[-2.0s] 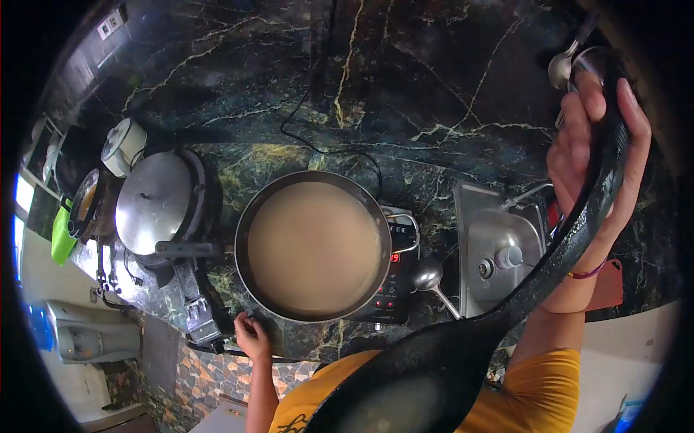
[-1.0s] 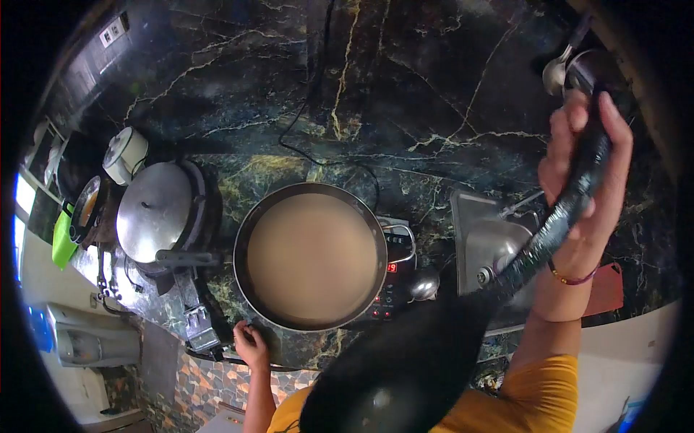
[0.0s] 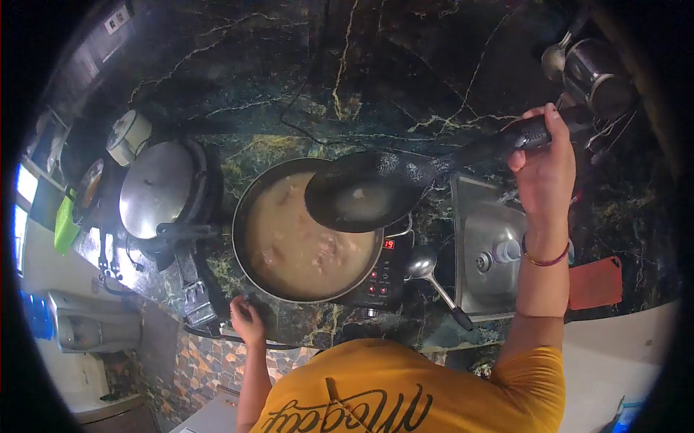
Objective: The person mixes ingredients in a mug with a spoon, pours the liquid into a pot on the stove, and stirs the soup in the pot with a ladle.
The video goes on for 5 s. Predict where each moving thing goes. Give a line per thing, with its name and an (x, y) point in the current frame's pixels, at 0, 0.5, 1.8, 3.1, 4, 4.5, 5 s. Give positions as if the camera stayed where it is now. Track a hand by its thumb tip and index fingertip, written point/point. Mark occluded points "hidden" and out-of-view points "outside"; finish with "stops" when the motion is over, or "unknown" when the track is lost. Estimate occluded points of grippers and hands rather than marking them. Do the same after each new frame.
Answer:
black plastic serving spoon: (453, 162) (454, 175) (524, 276) (547, 321) (415, 210) (465, 247) (490, 254)
right hand: (555, 107)/(527, 112) (555, 121)/(531, 125) (632, 82)/(608, 98) (662, 165)/(654, 137) (470, 183)/(453, 186) (505, 232)/(485, 230) (540, 236)/(518, 243)

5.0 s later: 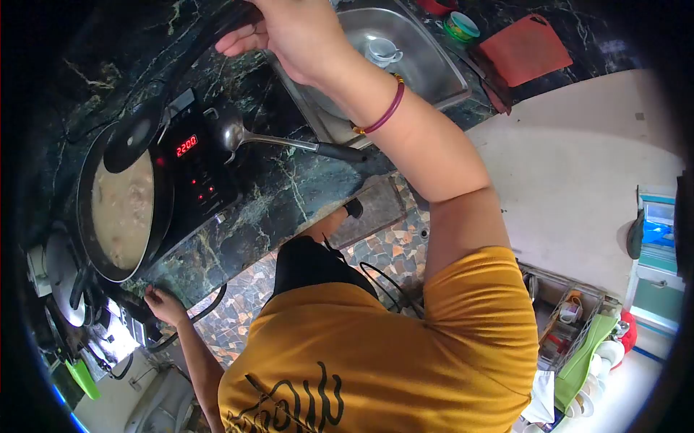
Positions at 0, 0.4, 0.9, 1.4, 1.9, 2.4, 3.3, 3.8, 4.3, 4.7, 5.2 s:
black plastic serving spoon: (182, 67) (180, 77) (179, 101) (208, 76) (182, 97) (139, 120) (234, 19) (322, 9) (225, 5) (92, 180) (95, 183)
right hand: outside/(238, 16) (228, 1)/(223, 45) (209, 30)/(210, 75) (236, 35)/(223, 48) (216, 43)/(213, 52) (162, 62)/(165, 66) outside outside (254, 28)/(246, 5) (113, 190)/(99, 187) (96, 182)/(98, 174)

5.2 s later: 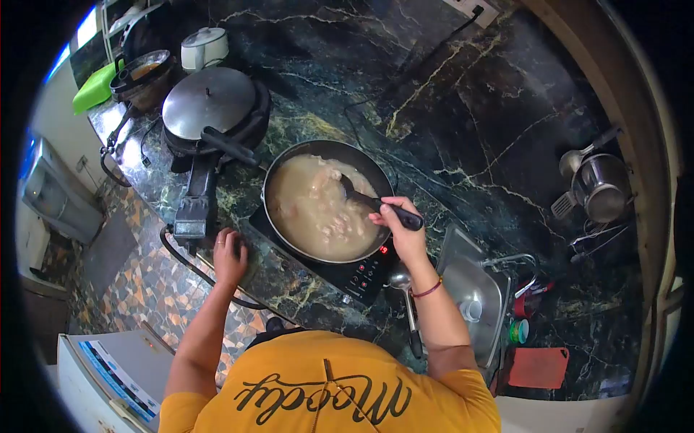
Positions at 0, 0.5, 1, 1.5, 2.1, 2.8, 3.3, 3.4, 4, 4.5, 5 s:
black plastic serving spoon: (375, 202) (356, 252) (378, 176) (354, 165) (363, 182) (367, 230) (362, 248) (351, 243) (356, 233) (367, 224) (402, 238)
right hand: (382, 208)/(381, 202) (362, 282)/(357, 270) (381, 197)/(381, 183) (381, 138)/(372, 149) (376, 213)/(374, 197) (375, 265)/(373, 246) (372, 280)/(371, 263) (359, 272)/(358, 258) (391, 225)/(383, 225) (399, 230)/(394, 224) (412, 274)/(417, 256)

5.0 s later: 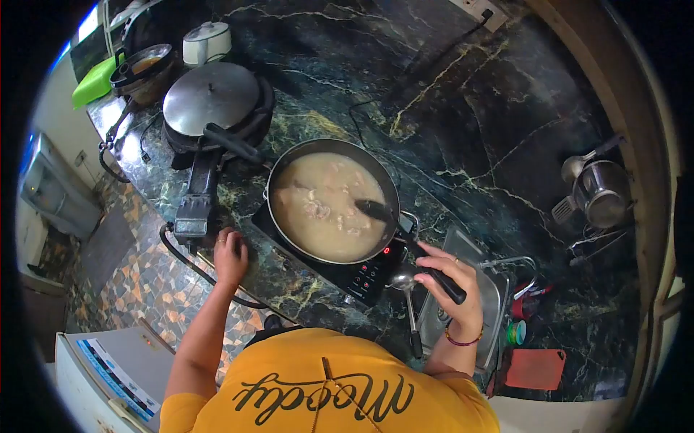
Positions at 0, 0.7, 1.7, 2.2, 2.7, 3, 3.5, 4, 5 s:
black plastic serving spoon: (410, 241) (385, 236) (424, 224) (416, 212) (407, 210) (411, 216) (390, 248) (401, 215) (393, 199)
right hand: (419, 277)/(424, 259) (416, 226)/(410, 228) (430, 245)/(434, 233) (433, 192)/(430, 200) (439, 194)/(429, 198) (430, 234)/(429, 221) (399, 277)/(397, 264) (396, 226)/(403, 214) (436, 184)/(424, 189)

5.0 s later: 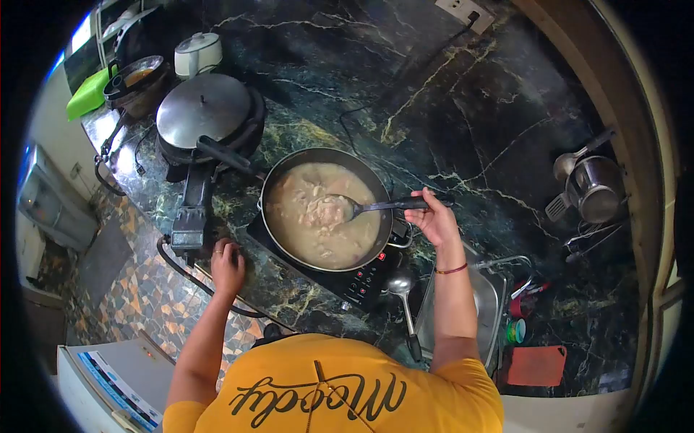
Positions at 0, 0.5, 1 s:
black plastic serving spoon: (385, 206) (383, 201) (374, 233)
right hand: (427, 189)/(415, 194) (397, 226)/(397, 213) (383, 273)/(384, 252)

